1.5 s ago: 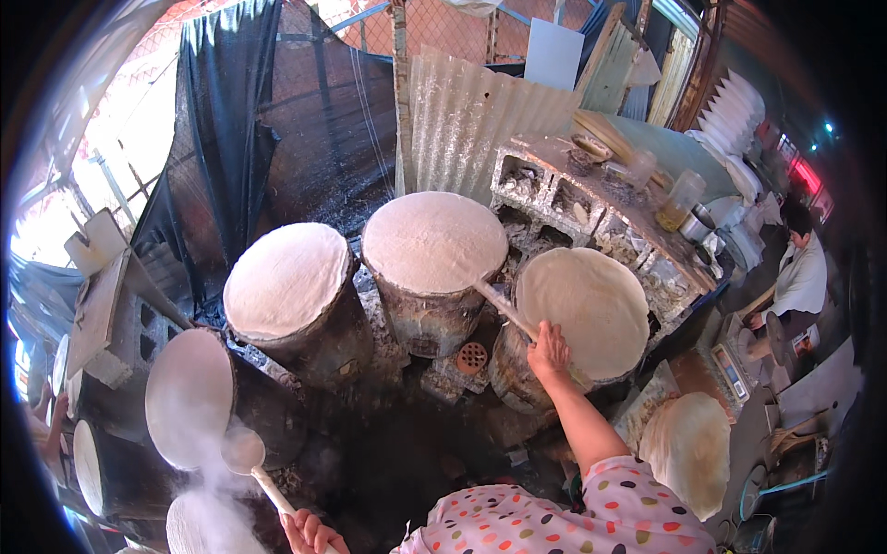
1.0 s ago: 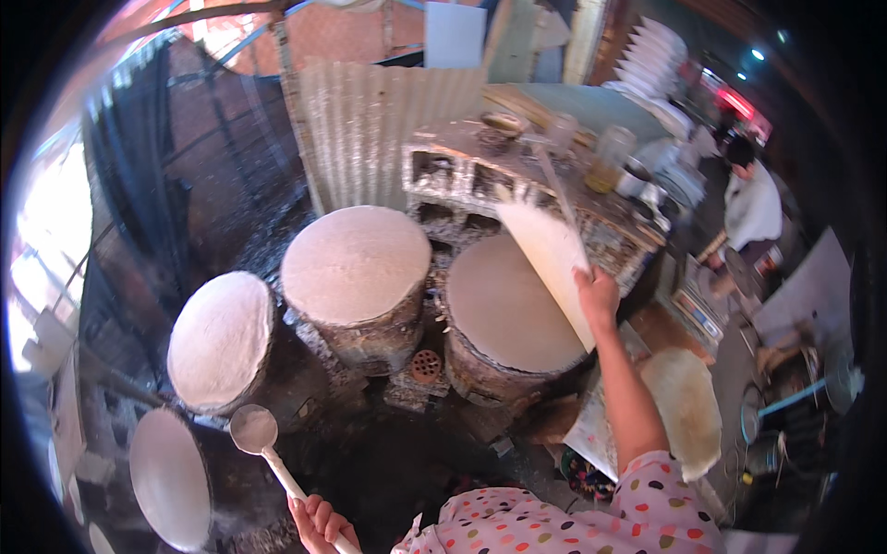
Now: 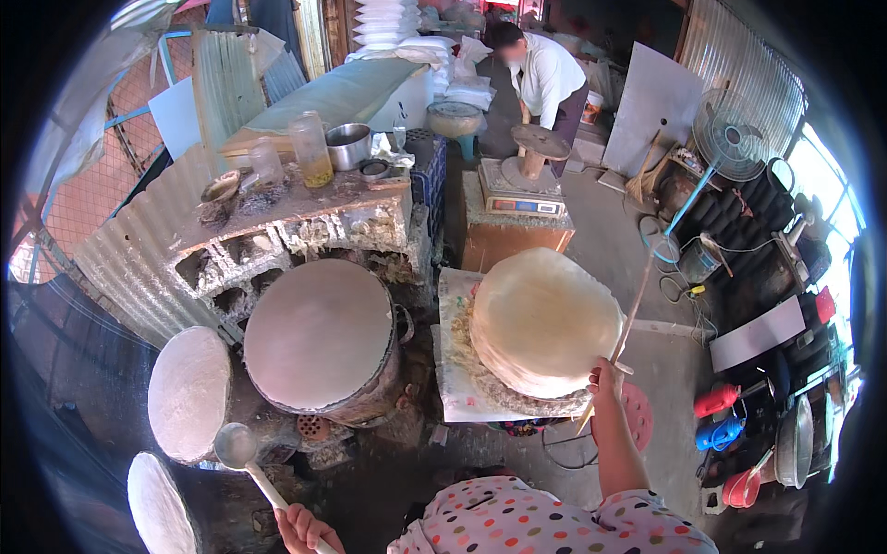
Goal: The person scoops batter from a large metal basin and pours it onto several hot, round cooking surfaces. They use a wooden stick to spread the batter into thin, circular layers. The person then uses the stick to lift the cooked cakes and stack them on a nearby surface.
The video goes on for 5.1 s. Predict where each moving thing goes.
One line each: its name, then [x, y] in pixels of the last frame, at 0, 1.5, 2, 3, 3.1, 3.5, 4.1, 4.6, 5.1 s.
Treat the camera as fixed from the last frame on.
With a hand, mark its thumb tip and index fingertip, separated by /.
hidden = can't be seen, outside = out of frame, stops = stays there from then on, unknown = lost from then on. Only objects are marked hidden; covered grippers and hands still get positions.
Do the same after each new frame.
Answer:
ladle with long white handle: [272, 493] outside outside outside outside outside [308, 374] [352, 345] [219, 281]
flat wooden spreading stick: [621, 341] outside outside outside outside outside [406, 343] [409, 336] [384, 344]
left hand: [278, 513]/[287, 525] outside outside unknown
right hand: [600, 357]/[597, 365] outside outside outside outside outside [432, 381]/[426, 366] [434, 371]/[430, 354] [393, 368]/[396, 357]

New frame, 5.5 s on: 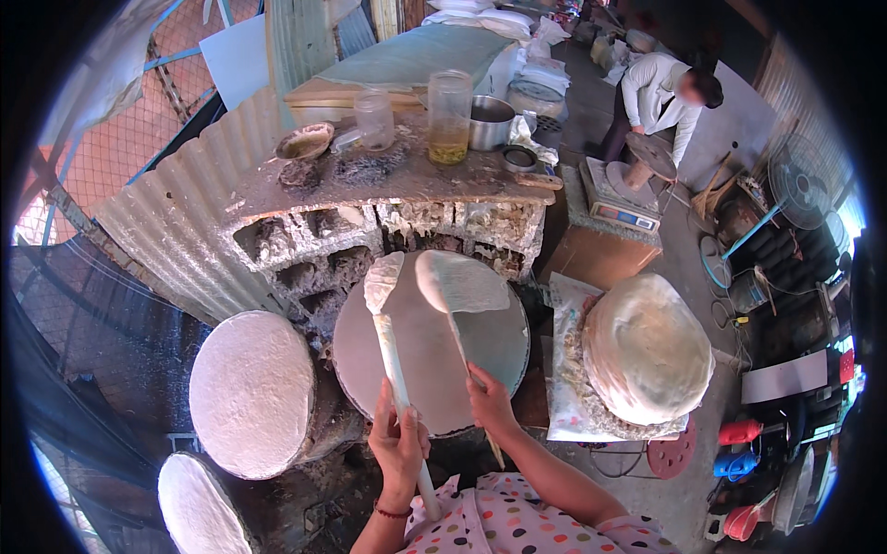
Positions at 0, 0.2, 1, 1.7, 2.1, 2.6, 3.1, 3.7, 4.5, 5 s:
ladle with long white handle: [396, 381] [384, 386] [359, 399] [338, 428] [332, 439] [360, 468] [380, 480] [398, 483] [331, 518] [301, 544]
flat wooden spreading stick: [464, 363] [511, 352] [448, 344] [453, 347] [431, 354] [437, 349] [432, 312] [433, 361] [385, 407] [408, 454]
left hand: [410, 411]/[384, 380] [401, 416]/[375, 387] [373, 416]/[351, 396] [350, 441]/[330, 424] [345, 452]/[325, 437] [377, 471]/[351, 465] [402, 482]/[373, 480] [422, 484]/[390, 484] [354, 530]/[328, 519] outside/[296, 540]
right hand: [470, 383]/[470, 368] [502, 378]/[504, 361] [465, 366]/[460, 350] [480, 362]/[474, 346] [472, 366]/[464, 354] [479, 354]/[467, 343] [464, 331]/[452, 322] [465, 359]/[451, 351] [403, 434]/[397, 422] [408, 471]/[402, 468]

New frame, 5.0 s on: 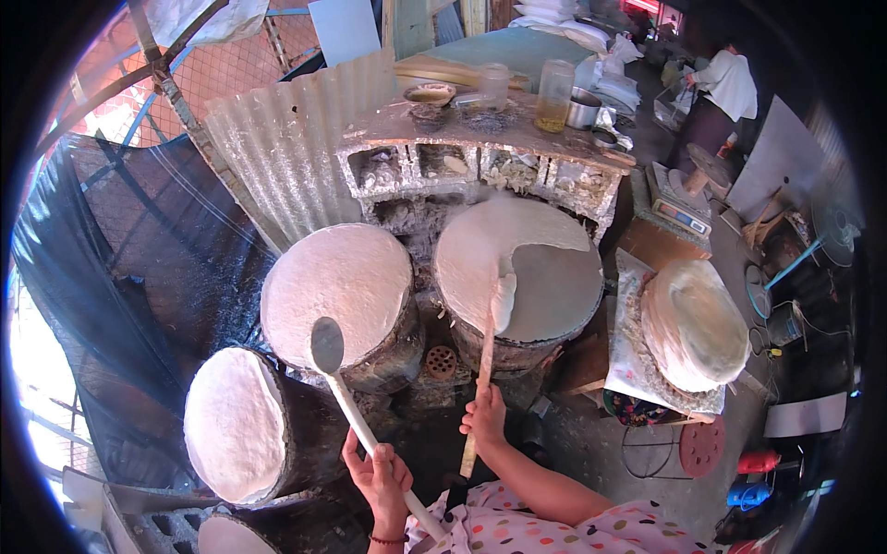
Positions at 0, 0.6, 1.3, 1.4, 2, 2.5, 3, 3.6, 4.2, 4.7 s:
ladle with long white handle: [363, 432] [385, 431] [427, 416] [434, 413] [442, 412] [452, 403] [462, 397] [441, 407] [478, 329] [542, 340]
flat wooden spreading stick: [485, 368] [497, 374] [575, 356] [578, 350] [577, 339] [592, 260] [592, 313] [586, 312] [565, 306] [527, 337]
left hand: [381, 447]/[356, 429] [397, 445]/[376, 425] [442, 426]/[420, 408] [447, 424]/[426, 405] [455, 414]/[432, 397] [465, 404]/[436, 390] [473, 399]/[447, 385] [457, 414]/[435, 395] [490, 326]/[470, 309] [545, 334]/[526, 324]
right hand: [483, 385]/[475, 384] [499, 403]/[499, 405] [580, 382]/[577, 388] [581, 374]/[577, 379] [599, 360]/[599, 362] [605, 276]/[606, 280] [591, 321]/[591, 306] [582, 331]/[583, 316] [581, 318]/[571, 305] [546, 360]/[539, 342]

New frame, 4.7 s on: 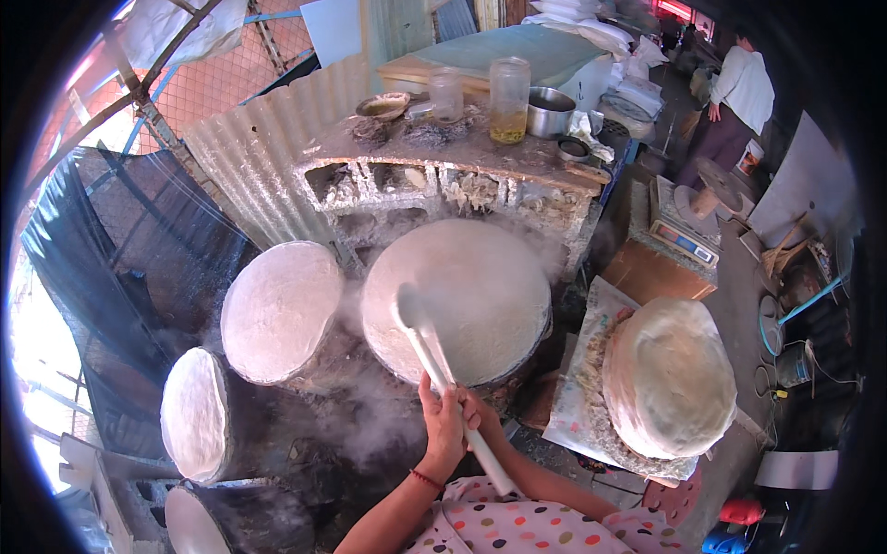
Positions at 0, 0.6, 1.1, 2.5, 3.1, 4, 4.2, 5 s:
ladle with long white handle: [446, 388] [377, 427] [246, 495] [210, 449] [332, 401] [384, 384] [388, 385] outside
flat wooden spreading stick: [446, 377] [445, 415] [340, 402] [317, 99] [735, 451] [712, 444] [717, 447] [296, 540]
thin round cooked cake: [195, 414] [195, 414] [195, 414] [326, 276] [683, 376] [673, 377] [673, 376] hidden
left hand: [447, 383]/[434, 368] [368, 407]/[369, 429] [238, 487]/[234, 478] [219, 472]/[223, 485] [328, 422]/[329, 441] [370, 405]/[372, 423] [376, 409]/[380, 428] outside
right hand: [464, 404]/[461, 383] [478, 434]/[473, 416] [378, 454]/[372, 447] [351, 206]/[363, 208] [721, 445]/[716, 449] [700, 442]/[695, 451] [698, 451]/[691, 459] [336, 538]/[323, 535]

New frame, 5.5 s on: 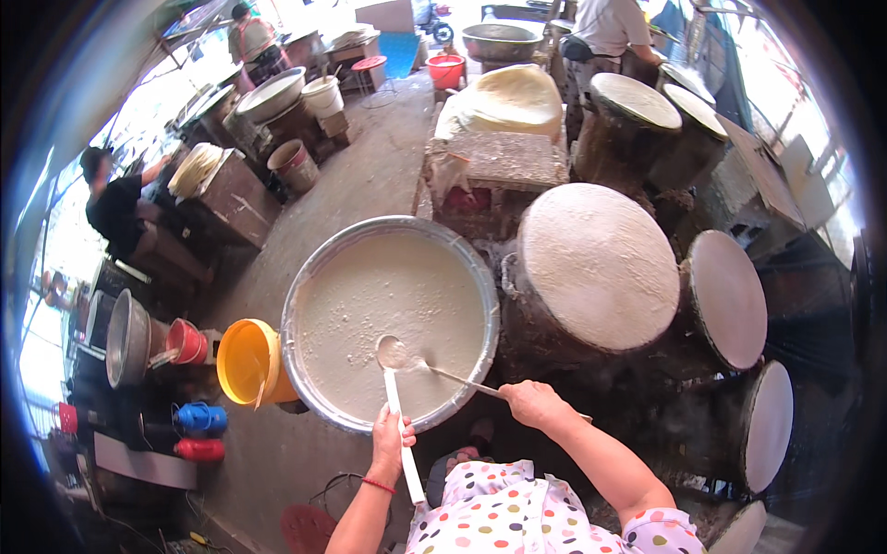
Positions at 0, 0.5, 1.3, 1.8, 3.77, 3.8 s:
ladle with long white handle: [396, 415] [432, 413] [296, 314] [464, 338] [742, 298] [742, 298]
flat wooden spreading stick: [499, 393] [485, 388] [410, 265] [539, 310] [734, 327] [734, 324]
left hand: [398, 412]/[399, 405] [427, 406]/[428, 403] [295, 324]/[286, 293] [450, 330]/[460, 342] [740, 314]/[739, 290] [740, 315]/[739, 291]
right hand: [511, 395]/[505, 390] [513, 394]/[501, 391] [474, 309]/[459, 286] [570, 355]/[570, 333] [730, 341]/[732, 334] [731, 343]/[732, 336]

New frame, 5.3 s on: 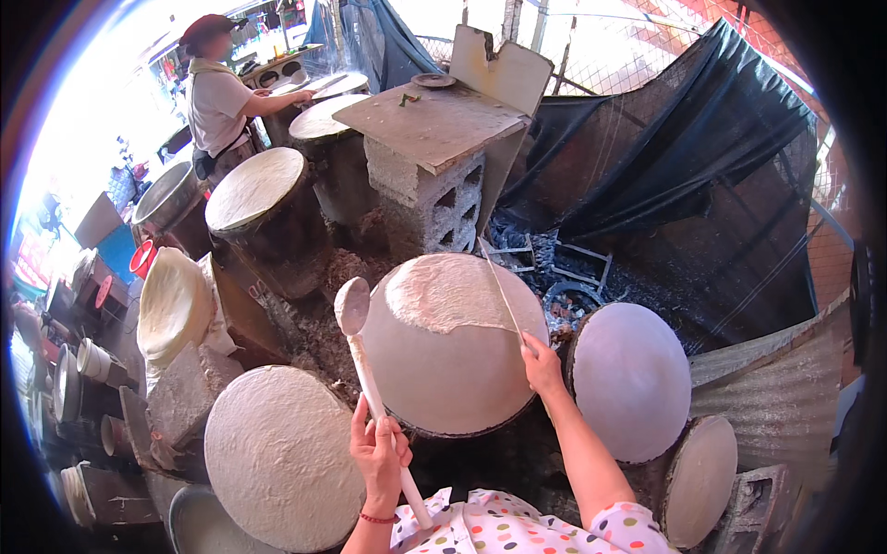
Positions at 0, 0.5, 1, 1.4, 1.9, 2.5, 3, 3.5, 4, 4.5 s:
ladle with long white handle: [374, 403] [357, 420] [370, 456] [383, 473] [385, 480] [394, 491] [359, 493] [302, 527] [300, 527] [322, 525]
flat wooden spreading stick: [517, 327] [509, 317] [481, 306] [472, 311] [447, 335] [478, 382] [473, 413] [396, 441] [394, 450] [465, 461]
left hand: [385, 420]/[366, 396] [368, 438]/[348, 415] [387, 470]/[360, 452] [400, 483]/[370, 470] [406, 488]/[374, 479] [419, 497]/[387, 489] [380, 505]/[351, 488] [318, 538]/[297, 520] [316, 543]/[296, 522] [338, 541]/[318, 518]
right hand: [519, 352]/[518, 332] [509, 342]/[508, 328] [497, 326]/[491, 312] [491, 327]/[481, 315] [479, 348]/[466, 338] [529, 391]/[517, 380] [496, 451]/[491, 431] [397, 459]/[391, 458] [400, 469]/[399, 474] [464, 484]/[456, 482]

